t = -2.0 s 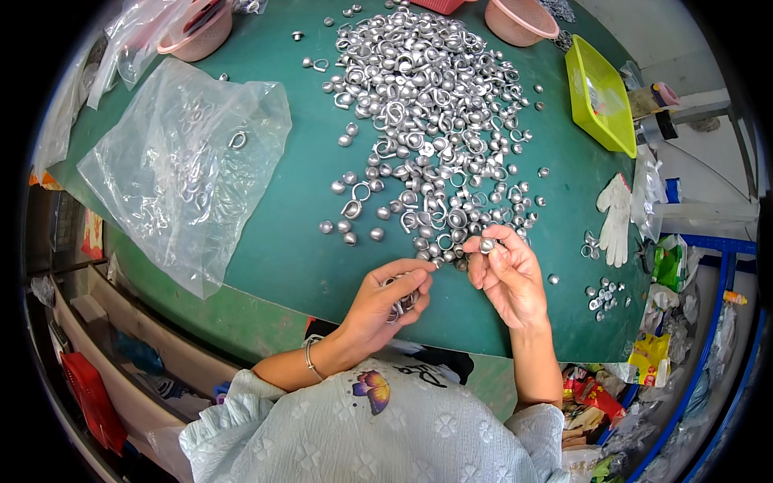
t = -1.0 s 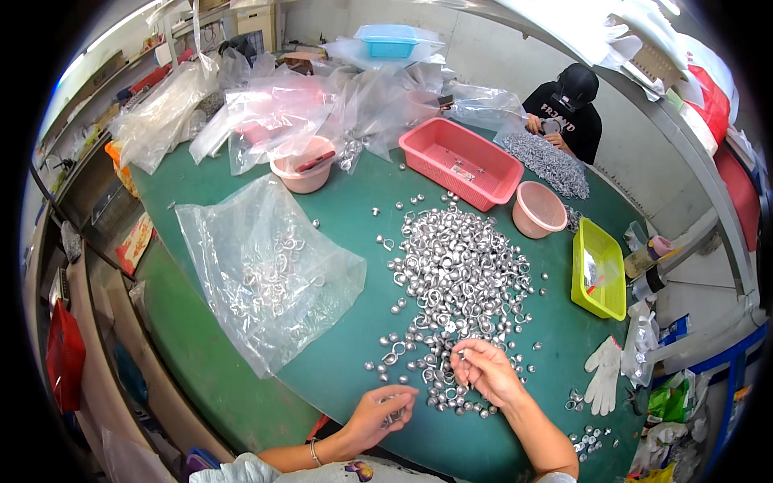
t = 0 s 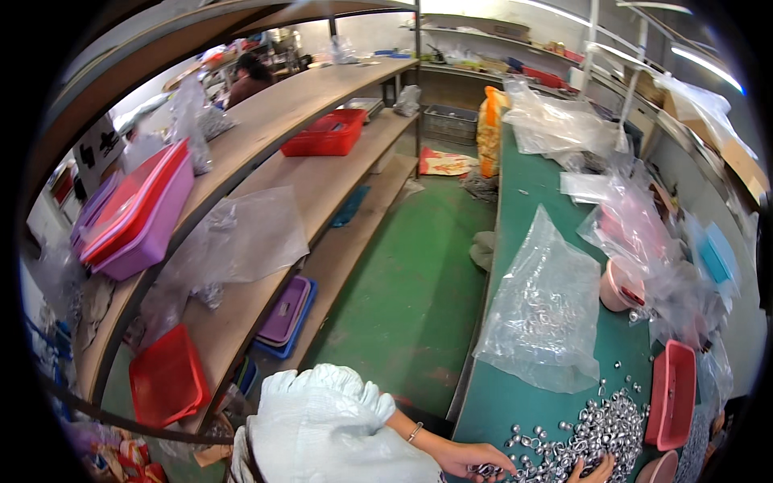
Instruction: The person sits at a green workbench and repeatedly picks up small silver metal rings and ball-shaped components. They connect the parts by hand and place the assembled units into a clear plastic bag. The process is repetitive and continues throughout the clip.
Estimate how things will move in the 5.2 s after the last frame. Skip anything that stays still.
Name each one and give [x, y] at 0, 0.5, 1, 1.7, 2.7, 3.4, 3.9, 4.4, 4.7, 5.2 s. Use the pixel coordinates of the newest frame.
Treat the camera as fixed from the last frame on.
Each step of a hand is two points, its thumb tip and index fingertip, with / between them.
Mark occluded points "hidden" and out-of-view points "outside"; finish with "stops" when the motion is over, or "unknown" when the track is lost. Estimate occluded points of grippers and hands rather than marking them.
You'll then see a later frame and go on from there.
bunch of silver metal rings: [486, 471] [486, 481] outside outside outside outside outside outside outside outside
left hand: [501, 476]/[496, 480] [514, 479]/outside outside outside outside outside outside outside outside outside
right hand: [580, 460]/[609, 452] [557, 478]/[562, 478] outside [566, 462]/[580, 459] unknown

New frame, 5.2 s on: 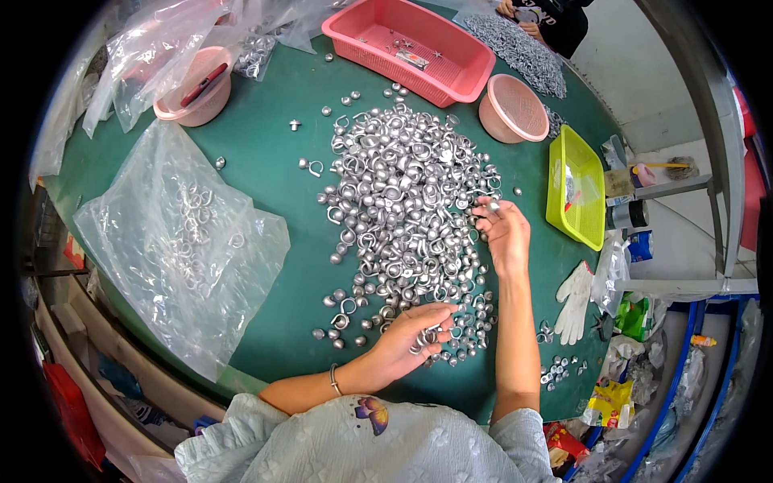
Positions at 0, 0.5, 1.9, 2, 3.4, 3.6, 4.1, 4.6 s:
bunch of silver metal rings: [425, 339] [427, 336] [424, 331] [423, 332] [429, 337] [429, 335] [426, 331] [417, 316]
silver metal ring: hidden hidden hidden hidden hidden hidden [459, 224] [472, 262]
left hand: [445, 312]/[456, 311] [441, 308]/[451, 305] [436, 304]/[445, 302] [436, 304]/[444, 302] [443, 310]/[452, 307] [442, 308]/[451, 305] [440, 305]/[450, 301] [426, 286]/[435, 277]
right hand: [499, 202]/[493, 202] [473, 201]/[480, 203] [449, 119]/[454, 124] [443, 125]/[450, 133] [446, 227]/[453, 220] [399, 216]/[407, 205] [463, 222]/[456, 227] [480, 257]/[469, 259]

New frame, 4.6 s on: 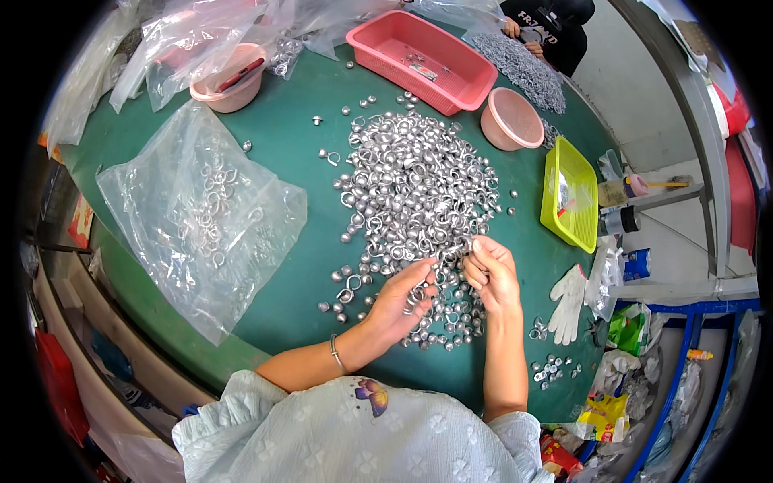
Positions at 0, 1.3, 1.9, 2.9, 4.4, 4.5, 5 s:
bunch of silver metal rings: [417, 296] [417, 307] [412, 308] [417, 321] [429, 352] [428, 350] [424, 331]
silver metal ring: [469, 246] [448, 296] [450, 317] hidden hidden hidden hidden
small silver metal caps: hidden hidden hidden hidden [482, 346] [481, 345] [517, 360]
left hand: [426, 266]/[435, 261] [432, 275]/[438, 284] [421, 272]/[424, 278] [436, 302]/[443, 304] [446, 325]/[458, 339] [445, 324]/[457, 336] [434, 305]/[448, 316]
right hand: [475, 241]/[466, 244] [459, 293]/[451, 289] [452, 313]/[447, 310] [538, 342]/[530, 339] [505, 341]/[504, 333] [505, 340]/[504, 329] [538, 354]/[534, 340]

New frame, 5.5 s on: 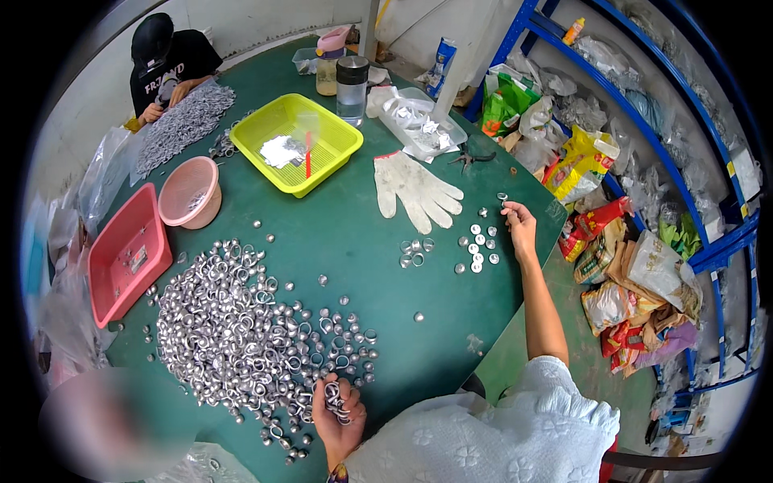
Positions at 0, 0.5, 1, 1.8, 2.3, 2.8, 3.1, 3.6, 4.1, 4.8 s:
bunch of silver metal rings: [337, 402] [334, 403] [333, 401] [341, 399] [363, 402] [352, 393] [287, 376] [289, 391] [291, 399] [294, 401]
small silver metal caps: [508, 216] [504, 222] [512, 228] [507, 232] [502, 221] hidden hidden hidden hidden hidden
left hand: [316, 381]/[331, 376] [313, 381]/[327, 377] [313, 382]/[327, 377] [320, 379]/[336, 371] [343, 385]/[355, 374] [325, 374]/[339, 360] [258, 363]/[268, 345] [263, 375]/[276, 366] [274, 383]/[277, 367] [277, 380]/[279, 368]
right hand: [509, 211]/[504, 205] [496, 218]/[499, 214] [505, 227]/[511, 220] [509, 236]/[506, 225] [509, 213]/[507, 208] [463, 221]/[458, 211] [255, 324]/[234, 308] [261, 310]/[258, 305] [242, 328]/[241, 320] [317, 256]/[315, 258]

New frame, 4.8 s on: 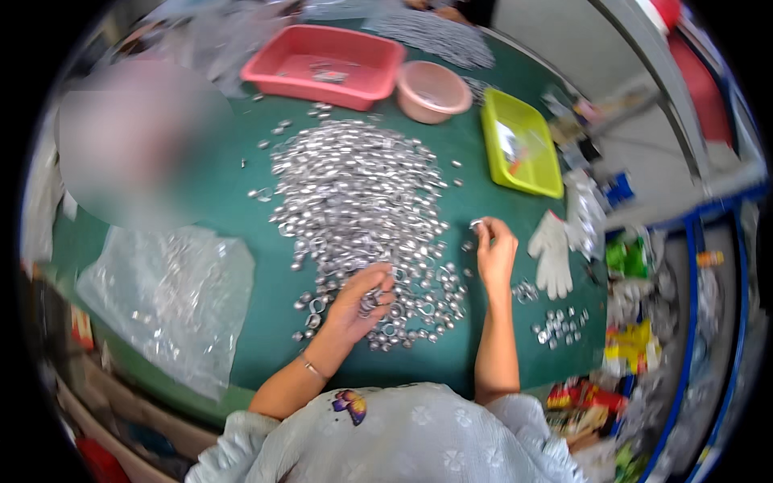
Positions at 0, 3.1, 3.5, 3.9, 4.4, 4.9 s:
bunch of silver metal rings: [370, 301] [334, 296] [372, 300] [376, 300] [384, 302] [390, 299]
silver ring with ball ends: hidden hidden hidden [442, 239] [437, 250] [413, 277]
left hand: [378, 274]/[387, 267] [327, 261]/[329, 252] [376, 270]/[381, 266] [379, 273]/[388, 262] [390, 279]/[396, 267] [405, 285]/[407, 267]
right hand: [480, 229]/[476, 228] [426, 216]/[426, 215] [411, 214]/[413, 211] [433, 236]/[432, 236] [443, 249]/[438, 254] [422, 268]/[414, 275]

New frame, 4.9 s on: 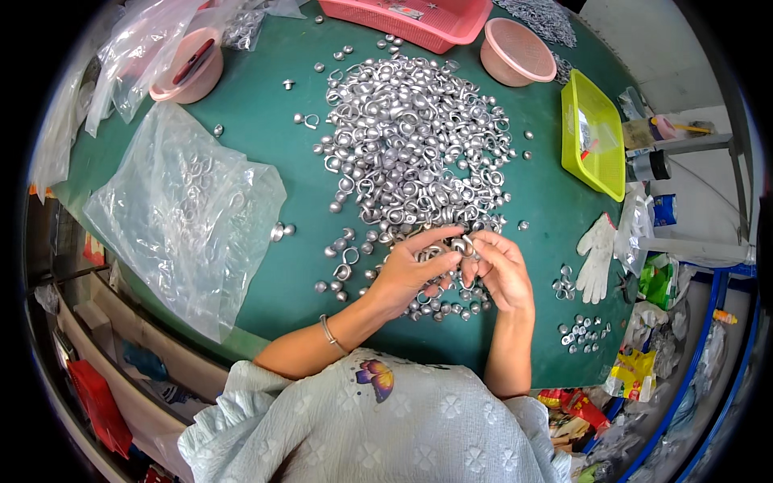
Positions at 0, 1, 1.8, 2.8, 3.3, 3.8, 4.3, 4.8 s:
bunch of silver metal rings: [435, 266] [433, 267] [423, 280] [434, 293] [431, 282] [442, 296] [416, 308] [418, 350]
silver ring with ball ends: [466, 248] [470, 256] [482, 291] hidden hidden hidden hidden hidden
silver ring with ball ends: hidden hidden hidden hidden [504, 239] [481, 274] [491, 313] [457, 332]
left hand: [457, 255]/[461, 234] [454, 258]/[463, 255] [440, 243]/[460, 256] [454, 265]/[472, 267] [451, 255]/[464, 252] [465, 275]/[468, 278] [445, 310]/[447, 307] [442, 332]/[445, 337]
right hand: [478, 239]/[467, 245] [486, 240]/[471, 259] [489, 265]/[486, 284] [471, 217]/[474, 208] [508, 234]/[497, 233] [482, 267]/[482, 259] [485, 300]/[483, 289] [440, 328]/[438, 320]

